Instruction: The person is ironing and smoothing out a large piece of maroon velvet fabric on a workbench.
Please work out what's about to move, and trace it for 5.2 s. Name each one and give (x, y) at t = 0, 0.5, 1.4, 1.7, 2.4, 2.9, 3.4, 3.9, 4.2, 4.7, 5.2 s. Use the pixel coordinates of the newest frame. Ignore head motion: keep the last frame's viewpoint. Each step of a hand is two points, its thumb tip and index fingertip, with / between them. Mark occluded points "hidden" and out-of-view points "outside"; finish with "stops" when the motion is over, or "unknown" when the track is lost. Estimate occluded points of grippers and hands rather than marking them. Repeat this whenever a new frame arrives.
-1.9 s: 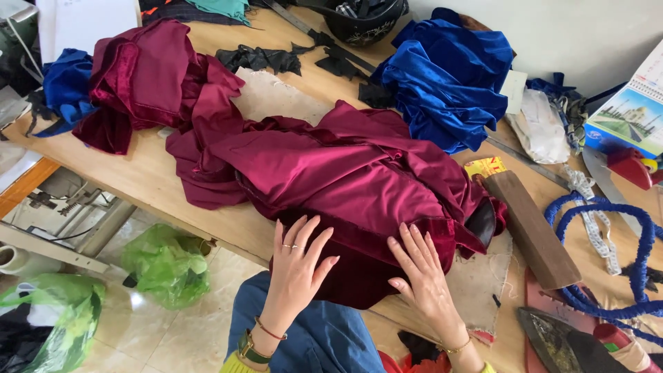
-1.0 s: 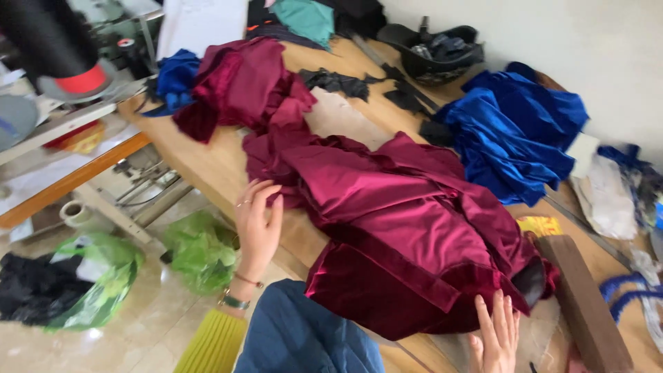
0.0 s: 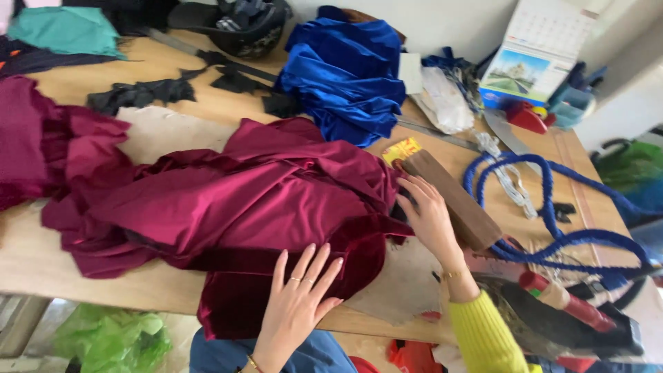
maroon velvet garment: (254, 212) (254, 212) (270, 205) (276, 208) (252, 238) (266, 233) (263, 234) (270, 218) (267, 215) (270, 212) (260, 229)
left hand: (341, 300)/(341, 258) (141, 281)/(126, 267) (69, 171)/(68, 183) (124, 167)/(120, 167) (224, 195)/(252, 157) (278, 221)/(293, 189) (224, 195)/(231, 184) (208, 218)/(182, 242) (213, 286)/(198, 301) (219, 212)/(221, 207) (200, 216)/(196, 210)
right hand: (397, 197)/(397, 180) (245, 225)/(228, 201) (244, 263)/(227, 235) (243, 263)/(228, 235) (282, 190)/(289, 101) (314, 231)/(307, 197) (411, 186)/(406, 186) (362, 279)/(351, 246) (355, 325)/(345, 326) (212, 278)/(211, 220) (205, 71)/(178, 76)

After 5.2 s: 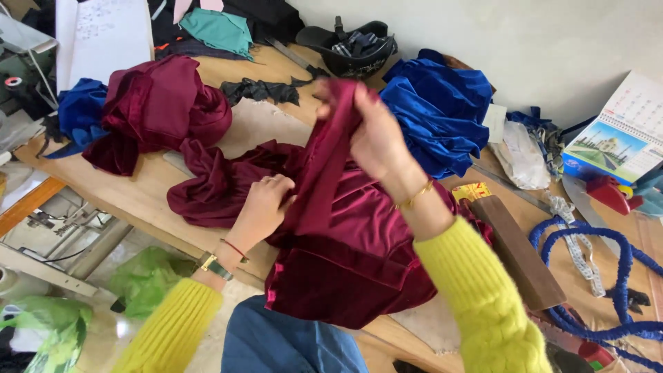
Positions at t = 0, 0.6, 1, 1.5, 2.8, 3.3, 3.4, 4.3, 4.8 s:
maroon velvet garment: (337, 223) (338, 221) (361, 207) (368, 210) (378, 208) (378, 206) (373, 206) (370, 207) (379, 212)
left hand: (294, 197)/(292, 190) (295, 211)/(288, 213) (341, 229)/(350, 211) (358, 299)/(372, 273) (358, 260)/(348, 262) (342, 246)/(344, 256) (337, 238)/(334, 249) (433, 301)/(431, 254) (409, 314)/(416, 267)
right hand: (362, 82)/(339, 82) (370, 9)/(351, 16) (380, 294)/(376, 305) (411, 315)/(411, 315) (447, 267)/(446, 261) (439, 253)/(436, 248) (431, 241)/(428, 236) (441, 269)/(449, 246) (427, 283)/(422, 245)

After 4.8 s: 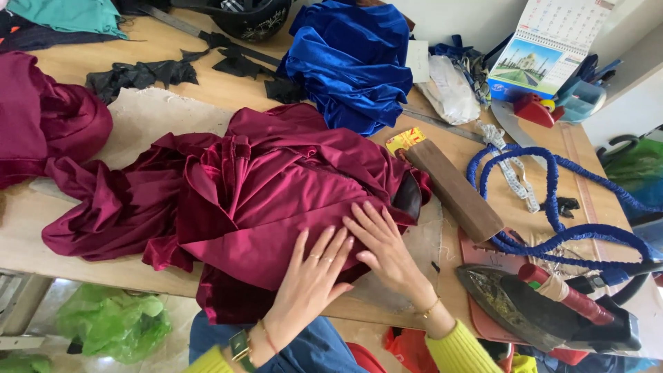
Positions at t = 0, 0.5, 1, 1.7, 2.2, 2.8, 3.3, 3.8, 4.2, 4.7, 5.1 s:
maroon velvet garment: (269, 202) (266, 204) (237, 201) stops
steam iron with red handle: (546, 309) (546, 309) (546, 309) (518, 304) (347, 248) (336, 237) (336, 238) (327, 241) (319, 244) stops
left hand: (353, 286)/(349, 238) (317, 294)/(304, 248) (323, 292)/(298, 243) (332, 323)/(333, 280) (283, 289)/(264, 253) (255, 284)/(244, 258) (233, 291)/(228, 269) (234, 291)/(230, 273) (225, 292)/(225, 278) (230, 291)/(230, 278) (236, 291)/(236, 281)
right hand: (361, 253)/(352, 213) (334, 288)/(318, 246) (429, 266)/(436, 230) (518, 291)/(526, 265) (355, 251)/(371, 224) (344, 243)/(369, 219) (348, 254)/(351, 213) (335, 249)/(352, 214) (324, 248)/(353, 223) (324, 257)/(346, 219) (324, 257)/(348, 221)

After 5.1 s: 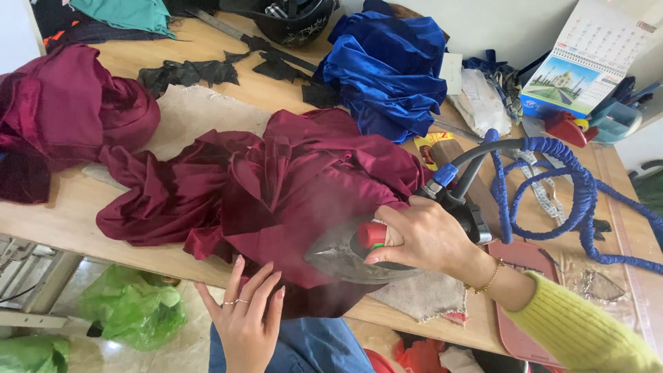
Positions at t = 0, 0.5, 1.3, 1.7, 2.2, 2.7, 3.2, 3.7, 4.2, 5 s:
steam iron with red handle: (383, 248) (383, 248) (383, 247) (384, 247) (384, 247) (385, 246) (384, 247) (401, 258) (520, 312) (572, 322)
left hand: (281, 287)/(281, 277) (283, 288)/(283, 279) (284, 289)/(285, 281) (283, 289)/(286, 281) (285, 289)/(287, 281) (285, 290)/(288, 282) (287, 290)/(289, 281) (294, 293)/(296, 282) (355, 291)/(357, 274) (409, 268)/(417, 258)
right hand: (368, 261)/(391, 227) (367, 253)/(397, 230) (367, 253)/(397, 230) (367, 253)/(398, 231) (367, 255)/(398, 231) (366, 256)/(397, 231) (367, 256)/(397, 230) (403, 268)/(408, 242) (515, 314)/(515, 296) (564, 273)/(557, 277)

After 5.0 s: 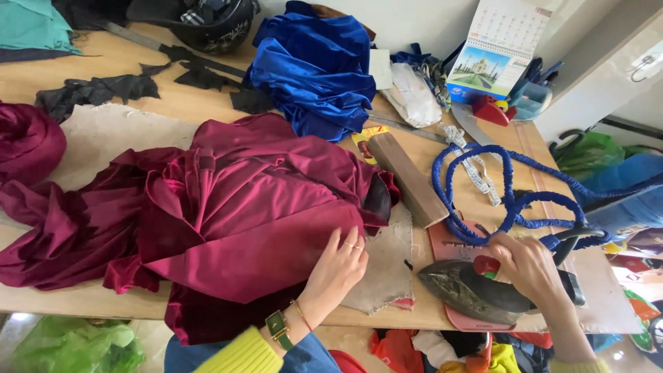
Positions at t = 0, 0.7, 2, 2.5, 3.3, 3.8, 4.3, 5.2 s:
maroon velvet garment: (238, 212) (240, 209) (239, 212) (239, 212) (239, 212) (239, 212) (239, 212) (246, 225)
steam iron with red handle: (497, 288) (512, 289) stops
wooden block: (408, 179) (404, 177) (316, 240) (319, 240) (418, 167) (422, 168) (424, 176) (424, 176)
left hand: (353, 262)/(359, 251) (330, 207)/(329, 211) (150, 208)/(131, 190) (227, 234)/(226, 216) (314, 288)/(319, 257) (294, 272)/(308, 261) (297, 277)/(313, 258) (247, 202)/(251, 201)
right hand: (491, 244)/(489, 248) (396, 191)/(404, 158) (337, 254)/(292, 237) (338, 253)/(292, 236) (408, 170)/(419, 148) (404, 165)/(415, 144) (377, 236)/(365, 214) (328, 141)/(310, 136)

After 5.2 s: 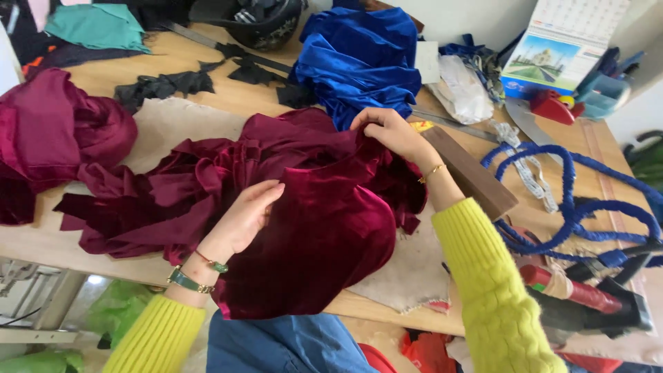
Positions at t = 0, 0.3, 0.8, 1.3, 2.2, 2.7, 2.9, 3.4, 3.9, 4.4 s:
maroon velvet garment: (285, 212) (290, 206) (285, 210) (290, 208) (288, 219) (286, 215) (290, 215) (272, 220) (272, 214) (280, 209)
left hand: (286, 190)/(290, 189) (311, 192)/(316, 177) (330, 177)/(316, 185) (310, 145)/(296, 163) (308, 195)/(304, 166) (280, 146)/(316, 157) (273, 137)/(305, 162) (261, 213)/(245, 182) (65, 122)/(58, 113) (201, 226)/(193, 222)
right hand: (369, 133)/(350, 127) (362, 113)/(342, 114) (290, 127)/(274, 125) (383, 179)/(373, 167) (367, 124)/(359, 100) (344, 170)/(341, 146) (342, 191)/(336, 173) (322, 232)/(310, 220) (312, 169)/(314, 158) (301, 124)/(305, 113)

